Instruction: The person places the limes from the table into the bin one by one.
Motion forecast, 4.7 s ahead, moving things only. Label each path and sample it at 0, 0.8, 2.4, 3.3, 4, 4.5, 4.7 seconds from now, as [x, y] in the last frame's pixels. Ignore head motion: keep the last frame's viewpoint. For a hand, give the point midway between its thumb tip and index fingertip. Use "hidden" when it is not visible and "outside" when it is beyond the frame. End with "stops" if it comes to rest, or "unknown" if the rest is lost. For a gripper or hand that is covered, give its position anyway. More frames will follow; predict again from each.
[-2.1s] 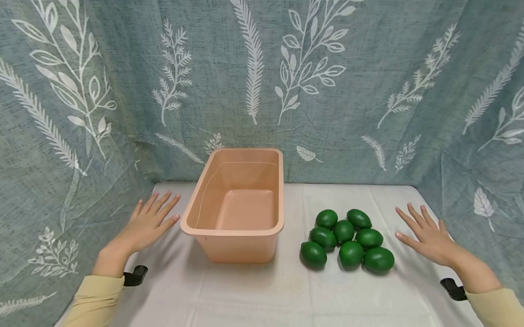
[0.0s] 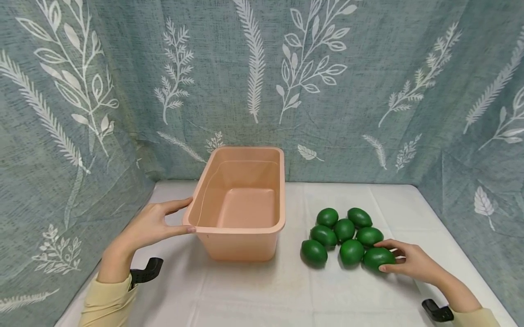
green lime: [379, 259] [381, 249] [336, 186] [278, 178] [241, 181] [233, 220] [233, 220]
right hand: [363, 253] [365, 243] [324, 182] [267, 175] [234, 175] [247, 169] [259, 169]

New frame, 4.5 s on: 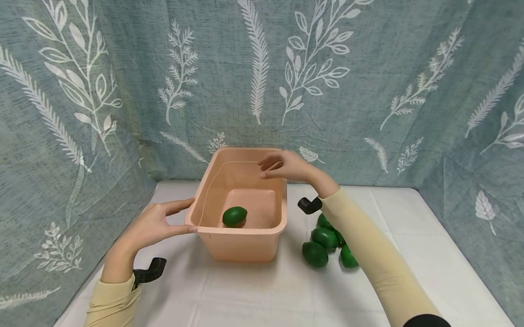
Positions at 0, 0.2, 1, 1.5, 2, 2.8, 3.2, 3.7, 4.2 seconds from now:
green lime: [374, 240] [374, 240] [374, 240] [374, 240] [374, 240] [372, 240] [373, 241] [378, 242] [382, 231]
right hand: [249, 170] [261, 170] [316, 186] [342, 202] [358, 218] [360, 233] [358, 235] [362, 235] [367, 226]

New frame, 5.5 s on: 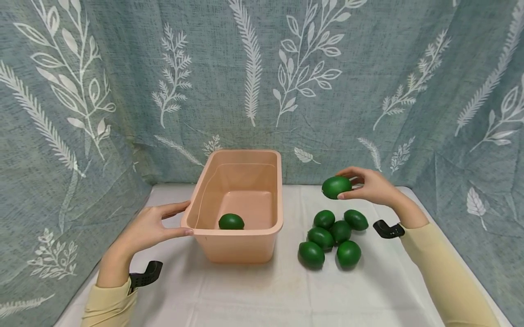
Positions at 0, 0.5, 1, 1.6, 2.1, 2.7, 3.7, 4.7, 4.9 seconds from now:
green lime: [337, 188] [311, 179] [283, 175] [251, 179] [232, 221] stops
right hand: [324, 185] [299, 176] [271, 174] [241, 176] [247, 172] [290, 176] [337, 202] [341, 214] [343, 212]

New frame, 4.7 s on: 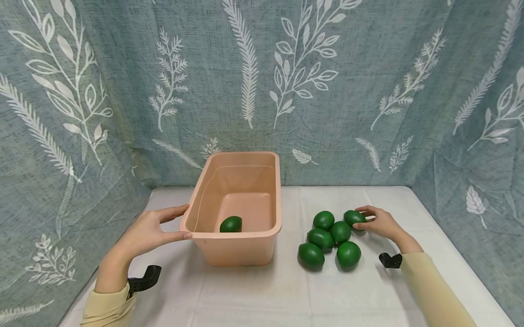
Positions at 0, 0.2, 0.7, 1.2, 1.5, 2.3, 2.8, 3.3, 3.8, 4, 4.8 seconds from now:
green lime: [355, 220] [356, 218] [357, 210] [350, 198] [344, 191] [313, 172] [285, 170] [260, 171] [243, 181] [258, 221] [258, 221]
right hand: [341, 215] [342, 213] [343, 205] [337, 194] [331, 187] [301, 168] [274, 166] [250, 168] [234, 175] [239, 171] [285, 181]

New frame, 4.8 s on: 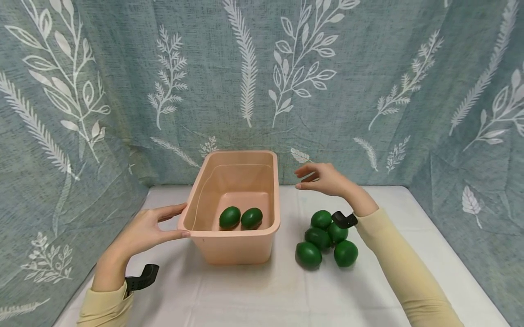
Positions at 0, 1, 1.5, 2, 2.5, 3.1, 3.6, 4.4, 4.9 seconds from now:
green lime: [346, 253] [346, 253] [346, 253] [349, 252] [349, 252] [347, 229] [334, 204] [295, 171] [264, 163]
right hand: [283, 180] [326, 219] [335, 238] [334, 248] [333, 248] [333, 229] [321, 204] [284, 175] [255, 168]

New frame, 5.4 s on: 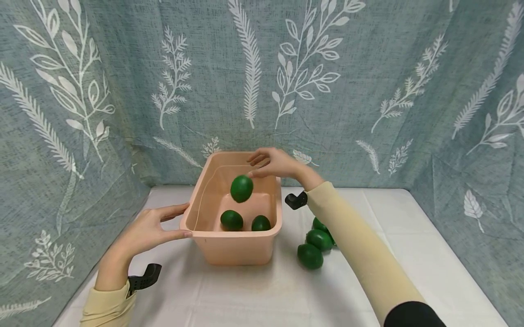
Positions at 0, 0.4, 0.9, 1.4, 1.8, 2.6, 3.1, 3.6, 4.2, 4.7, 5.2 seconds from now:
green lime: [340, 234] [340, 234] [340, 234] [340, 234] [340, 234] [340, 234] [341, 233] [343, 233] [345, 217] [333, 196] [316, 178]
right hand: [238, 167] [250, 166] [281, 175] [304, 187] [317, 198] [333, 221] [328, 228] [329, 227] [330, 212] [320, 192] [302, 174]

